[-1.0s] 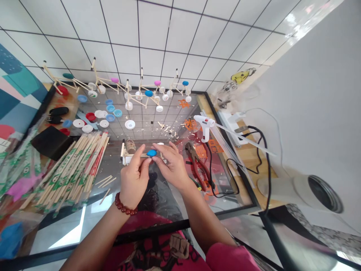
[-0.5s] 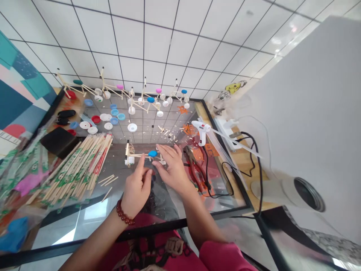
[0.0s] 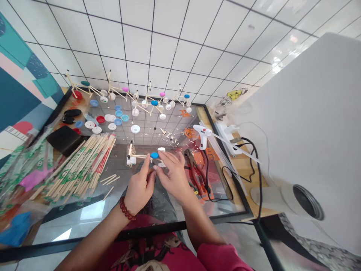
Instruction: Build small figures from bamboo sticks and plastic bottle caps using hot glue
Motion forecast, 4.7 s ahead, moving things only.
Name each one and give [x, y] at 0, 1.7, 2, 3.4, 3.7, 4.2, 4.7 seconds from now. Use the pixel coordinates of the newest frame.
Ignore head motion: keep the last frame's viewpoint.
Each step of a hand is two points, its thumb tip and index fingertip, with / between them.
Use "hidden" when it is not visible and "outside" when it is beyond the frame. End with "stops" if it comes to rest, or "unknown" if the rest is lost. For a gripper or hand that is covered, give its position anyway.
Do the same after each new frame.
bamboo stick tricycle with blue seat and white cap wheels: [147, 157] [149, 146] [149, 133] [177, 105] [159, 116] [153, 158] [151, 195]
left hand: [154, 172]/[156, 151] [135, 148]/[132, 145] [135, 135]/[134, 134] [167, 102]/[165, 103] [148, 111]/[143, 110] [140, 159]/[137, 155] [133, 210]/[133, 193]
right hand: [156, 166]/[152, 153] [173, 146]/[170, 143] [168, 160]/[161, 159] [132, 186]/[135, 194] [170, 157]/[166, 157] [168, 163]/[165, 162] [166, 189]/[164, 189]

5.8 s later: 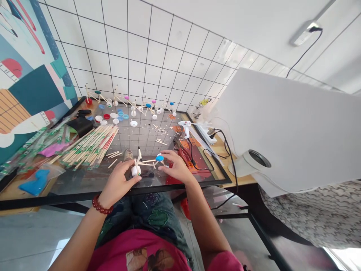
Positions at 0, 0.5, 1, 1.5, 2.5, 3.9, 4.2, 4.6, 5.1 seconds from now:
bamboo stick tricycle with blue seat and white cap wheels: [149, 163] [142, 155] [146, 152] [149, 152] [139, 143] [145, 155] [142, 153] stops
left hand: [139, 176]/[137, 163] [132, 163]/[129, 157] [130, 157]/[129, 141] [135, 151]/[137, 150] [135, 153]/[138, 151] [145, 155]/[139, 154] [143, 158]/[137, 148] [141, 163]/[135, 148] [141, 163]/[134, 148]
right hand: [158, 168]/[157, 157] [159, 171]/[164, 153] [161, 177]/[166, 144] [156, 164]/[160, 145] [161, 163]/[162, 162] [160, 158]/[165, 147] [142, 154]/[144, 152] [143, 153]/[144, 152] [143, 158]/[144, 150]

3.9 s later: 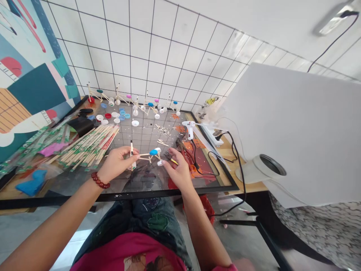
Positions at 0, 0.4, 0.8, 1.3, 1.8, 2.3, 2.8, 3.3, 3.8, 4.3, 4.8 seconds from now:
left hand: [143, 157]/[138, 156] [141, 160]/[136, 149] [139, 165]/[134, 149] [139, 165]/[134, 149] [136, 163]/[130, 147] [134, 164]/[129, 148] [123, 164]/[115, 153] [151, 168]/[148, 151] [159, 173]/[149, 153] [158, 174]/[146, 151] [157, 176]/[149, 156]
right hand: [160, 160]/[165, 148] [141, 156]/[143, 153] [142, 154]/[144, 153] [143, 159]/[144, 151] [145, 156]/[146, 152] [145, 163]/[143, 152] [147, 164]/[149, 145] [148, 163]/[148, 153] [149, 161]/[147, 154] [151, 160]/[146, 154] [150, 158]/[147, 153]

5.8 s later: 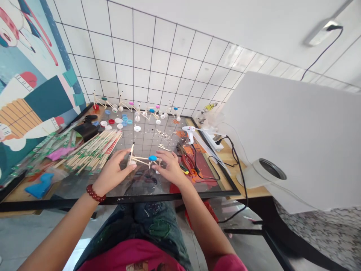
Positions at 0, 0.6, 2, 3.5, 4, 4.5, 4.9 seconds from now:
bamboo stick tricycle with blue seat and white cap wheels: [143, 160] [145, 160] [172, 109] hidden hidden [172, 118] [172, 118]
left hand: [137, 163]/[133, 152] [141, 159]/[138, 156] [166, 109]/[165, 107] unknown
right hand: [152, 165]/[151, 158] [176, 180]/[175, 172] [178, 183]/[174, 175] [179, 181]/[176, 178] [178, 182]/[175, 179] stops

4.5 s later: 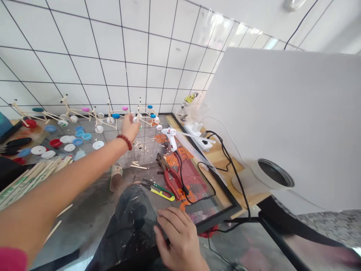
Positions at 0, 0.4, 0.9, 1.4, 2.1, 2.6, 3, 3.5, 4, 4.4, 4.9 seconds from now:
short bamboo stick: hidden hidden [72, 199] [72, 199] [72, 199] [72, 199] [72, 199] [76, 193] [81, 188] [95, 188] [104, 179]
short bamboo stick: hidden hidden [61, 203] [61, 203] [61, 203] [61, 203] [61, 203] [71, 200] [81, 196] [90, 193] [97, 194]
left hand: [140, 129]/[135, 116] [117, 169]/[115, 156] [39, 172]/[41, 168] [69, 217]/[66, 211] unknown
right hand: [160, 225]/[155, 221] [159, 224]/[153, 224] [124, 226]/[126, 230] [108, 195]/[109, 196] [95, 218]/[100, 210] unknown

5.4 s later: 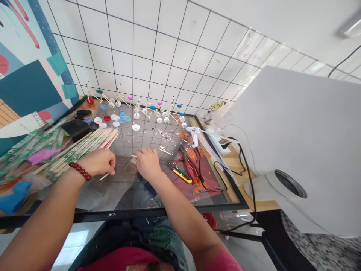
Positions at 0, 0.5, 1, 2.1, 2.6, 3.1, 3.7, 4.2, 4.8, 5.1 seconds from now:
short bamboo stick: [134, 156] [161, 132] [170, 122] [164, 119] [128, 152] [118, 145] [123, 155] [108, 137] [108, 134] [118, 140]
left hand: [112, 172]/[110, 171] [111, 172]/[110, 171] [113, 173]/[110, 173] [130, 152]/[128, 154] [136, 143]/[130, 142] [122, 140]/[119, 135] [131, 145]/[127, 141] [111, 131]/[103, 129] [111, 132]/[104, 127] [123, 135]/[118, 136]
right hand: [139, 159]/[135, 158] [161, 129]/[161, 133] [168, 119]/[170, 121] [163, 117]/[165, 116] [124, 149]/[130, 148] [124, 154]/[124, 151] [134, 148]/[136, 150] [118, 150]/[116, 149] [111, 156]/[112, 160] [135, 153]/[133, 150]

